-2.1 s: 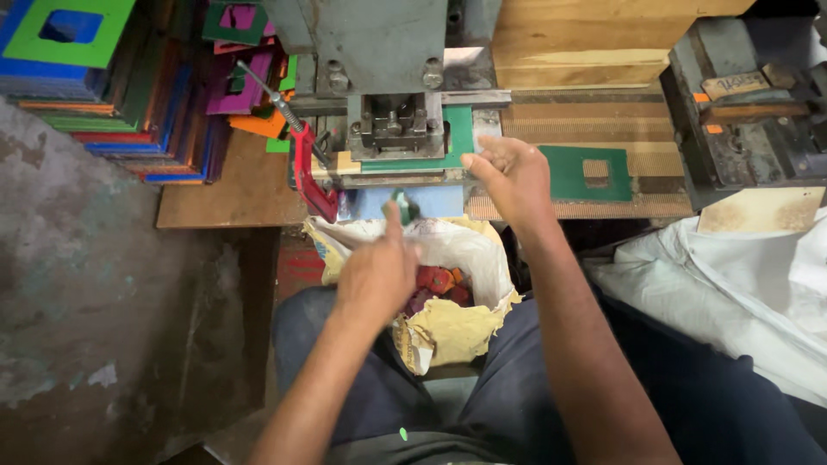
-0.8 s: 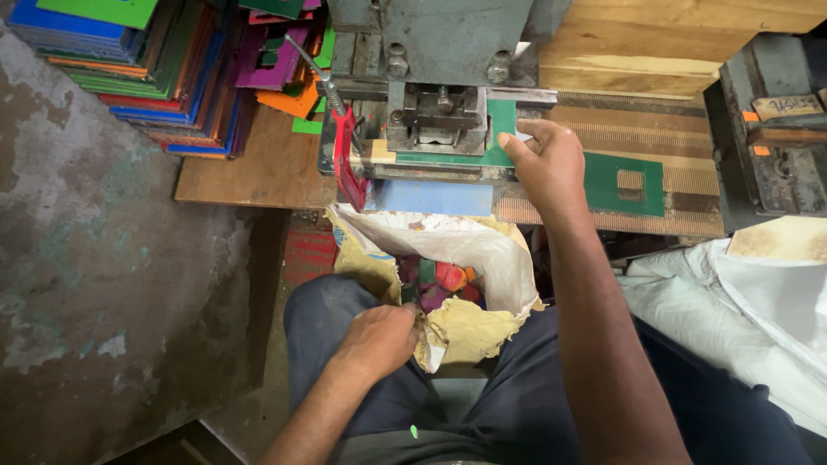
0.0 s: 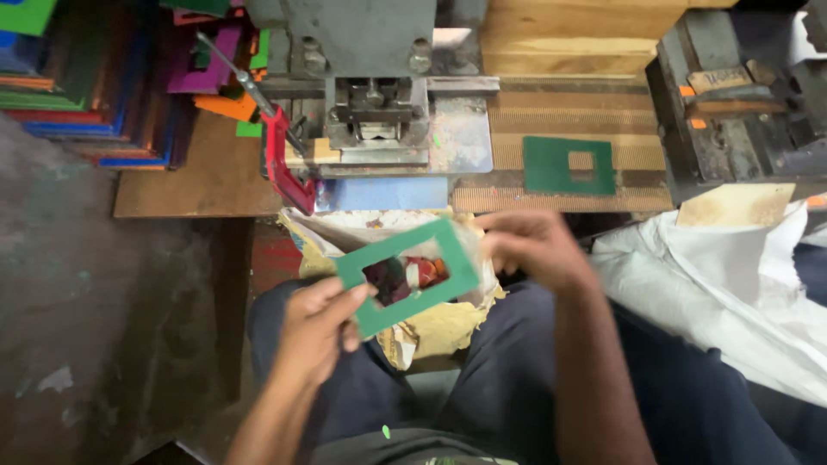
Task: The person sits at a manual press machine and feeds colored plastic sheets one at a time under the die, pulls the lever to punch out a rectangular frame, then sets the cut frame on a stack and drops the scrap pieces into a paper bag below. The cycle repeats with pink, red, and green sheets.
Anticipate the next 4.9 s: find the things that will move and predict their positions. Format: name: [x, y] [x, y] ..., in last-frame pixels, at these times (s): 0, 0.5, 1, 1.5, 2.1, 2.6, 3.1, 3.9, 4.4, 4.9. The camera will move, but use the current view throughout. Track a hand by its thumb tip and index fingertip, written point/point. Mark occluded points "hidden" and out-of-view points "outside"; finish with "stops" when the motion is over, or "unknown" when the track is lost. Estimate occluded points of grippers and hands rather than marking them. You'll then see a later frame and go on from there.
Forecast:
green plastic sheet with cutout: [407, 276] [110, 74] [197, 1] stops
green plastic sheet with cutout: [569, 167] [576, 165] [586, 135] [496, 132] [477, 126] [446, 126] [437, 128] stops
left hand: [357, 298]/[368, 295] [70, 137]/[81, 136] [182, 52]/[189, 61] [441, 218]/[429, 166] [434, 214]/[425, 158] [417, 217]/[397, 157] [388, 217]/[348, 157] [389, 214]/[351, 156] [390, 216]/[350, 158] [393, 221]/[355, 158]
right hand: [493, 242]/[482, 230] [606, 172]/[628, 182] [630, 160]/[623, 153] [546, 142]/[542, 136] [515, 163]/[517, 123] [494, 161]/[506, 130] [448, 162]/[462, 132] [451, 161]/[464, 131] [450, 159]/[466, 127] [450, 142]/[469, 116]

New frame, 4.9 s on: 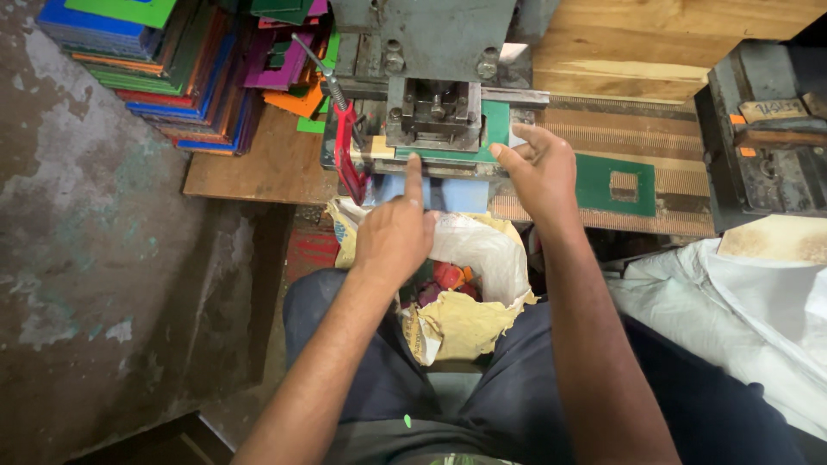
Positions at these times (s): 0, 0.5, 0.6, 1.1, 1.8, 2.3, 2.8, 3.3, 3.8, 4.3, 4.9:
green plastic sheet with cutout: [486, 134] [489, 134] [489, 134] [490, 140] [238, 238] [276, 9] [288, 7] stops
green plastic sheet with cutout: [611, 185] [611, 185] [611, 185] [611, 185] [612, 184] [635, 186] [552, 152] [521, 135] [506, 134] [486, 135] [488, 135]
left hand: [434, 218]/[406, 156] [440, 303]/[426, 290] [439, 301]/[426, 287] [437, 284]/[424, 275] [184, 278]/[193, 271] [256, 26]/[267, 36] [348, 141]/[349, 136] [474, 215]/[474, 164] [464, 218]/[453, 160] [419, 220]/[402, 159] [433, 216]/[402, 158]
right hand: [495, 149]/[516, 126] [499, 142]/[516, 125] [499, 140]/[515, 123] [504, 146]/[519, 128] [628, 186]/[665, 203] [671, 185]/[679, 195] [599, 173]/[599, 161] [561, 156]/[573, 139] [545, 170]/[558, 144] [495, 169]/[510, 141] [494, 168]/[510, 140]

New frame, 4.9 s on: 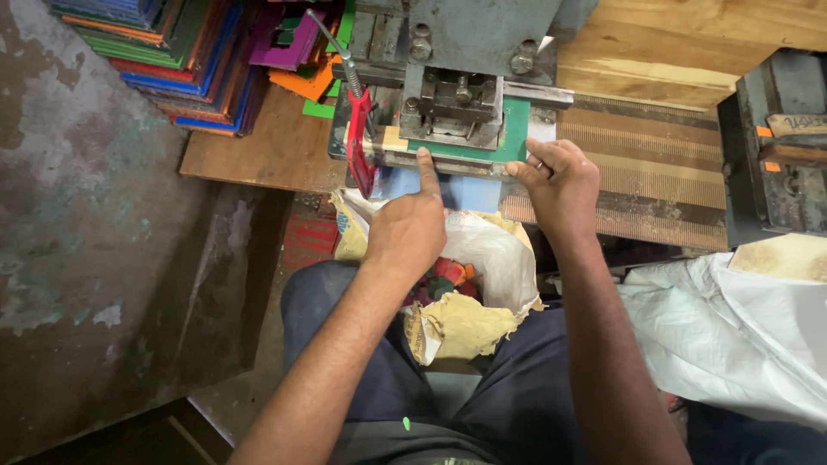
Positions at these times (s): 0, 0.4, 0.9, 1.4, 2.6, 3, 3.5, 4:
green plastic sheet with cutout: [507, 133] [507, 133] [507, 133] [507, 129] [505, 135] [455, 251] [263, 79] outside
left hand: [442, 214]/[413, 151] [442, 214]/[413, 152] [442, 216]/[414, 151] [441, 209]/[414, 149] [423, 276]/[412, 256] [396, 261]/[395, 279] [216, 151]/[229, 154] [288, 10]/[297, 14]
right hand: [509, 168]/[528, 140] [509, 169]/[529, 141] [510, 169]/[528, 141] [514, 161]/[532, 134] [518, 144]/[534, 122] [515, 249]/[509, 229] [464, 282]/[455, 260] [475, 287]/[461, 267]

